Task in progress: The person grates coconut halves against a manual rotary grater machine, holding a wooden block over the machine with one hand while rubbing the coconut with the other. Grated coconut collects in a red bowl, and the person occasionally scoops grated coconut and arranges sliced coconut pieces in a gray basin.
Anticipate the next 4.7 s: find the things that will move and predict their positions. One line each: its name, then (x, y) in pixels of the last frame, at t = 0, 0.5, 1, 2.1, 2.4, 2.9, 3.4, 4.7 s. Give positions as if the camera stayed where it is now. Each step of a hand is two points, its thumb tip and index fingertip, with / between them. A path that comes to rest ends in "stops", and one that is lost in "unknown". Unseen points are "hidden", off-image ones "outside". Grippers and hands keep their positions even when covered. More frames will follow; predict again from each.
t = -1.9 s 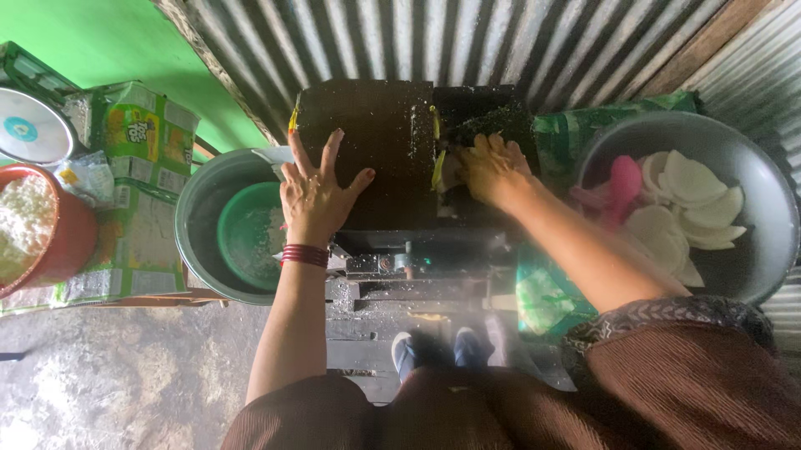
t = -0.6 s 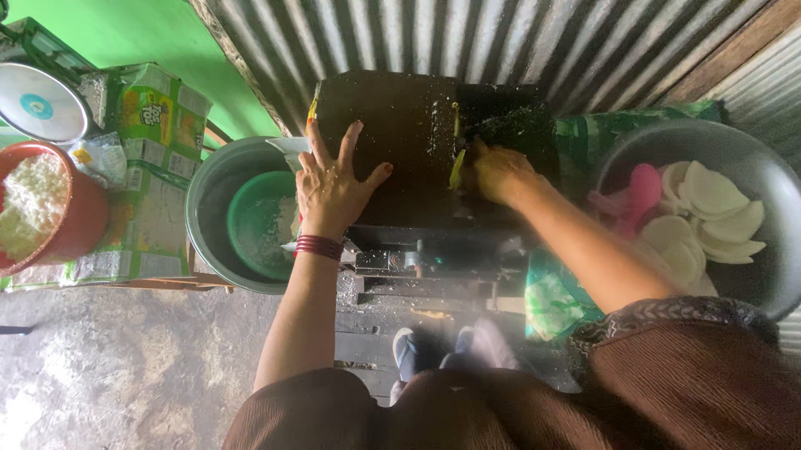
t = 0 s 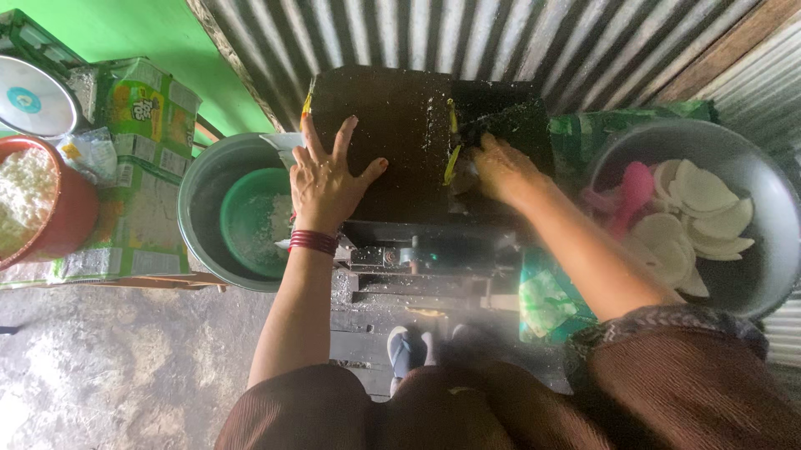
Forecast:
white coconut piece: (661, 244) (661, 244) (661, 244) (661, 244) (661, 244) (651, 239) (648, 235) (472, 144)
right hand: (484, 176)/(478, 154) (477, 179)/(476, 178) (475, 184)/(470, 177) (465, 185)/(466, 178) (559, 155)/(562, 150) (667, 235)/(684, 228) (641, 239)/(659, 242) (492, 148)/(472, 129)

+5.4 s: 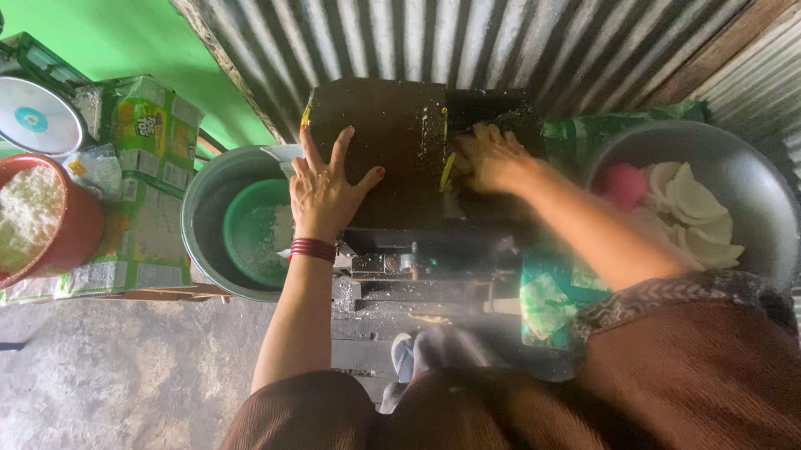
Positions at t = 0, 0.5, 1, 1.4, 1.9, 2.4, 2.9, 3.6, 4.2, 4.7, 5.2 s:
white coconut piece: (467, 157) (467, 157) (466, 163) (466, 166) (466, 168) (466, 173) (468, 161) (467, 174) stops
right hand: (460, 168)/(456, 136) (479, 169)/(463, 145) (485, 177)/(475, 159) (486, 171)/(486, 161) (478, 184)/(482, 171) (474, 179)/(476, 177) (478, 176)/(472, 151) (458, 187)/(465, 170) (487, 178)/(480, 162) (478, 177)/(480, 168) (472, 183)/(473, 180)

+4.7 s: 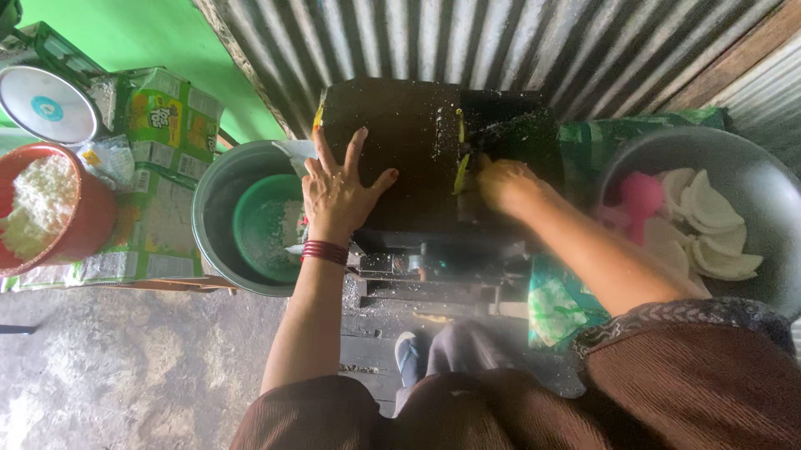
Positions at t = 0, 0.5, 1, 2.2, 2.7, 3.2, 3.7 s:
right hand: (489, 179)/(491, 170) (482, 185)/(484, 181) (496, 195)/(496, 195) (489, 188)/(484, 189) (487, 190)/(485, 191) (479, 188)/(476, 189) (475, 182)/(472, 180)

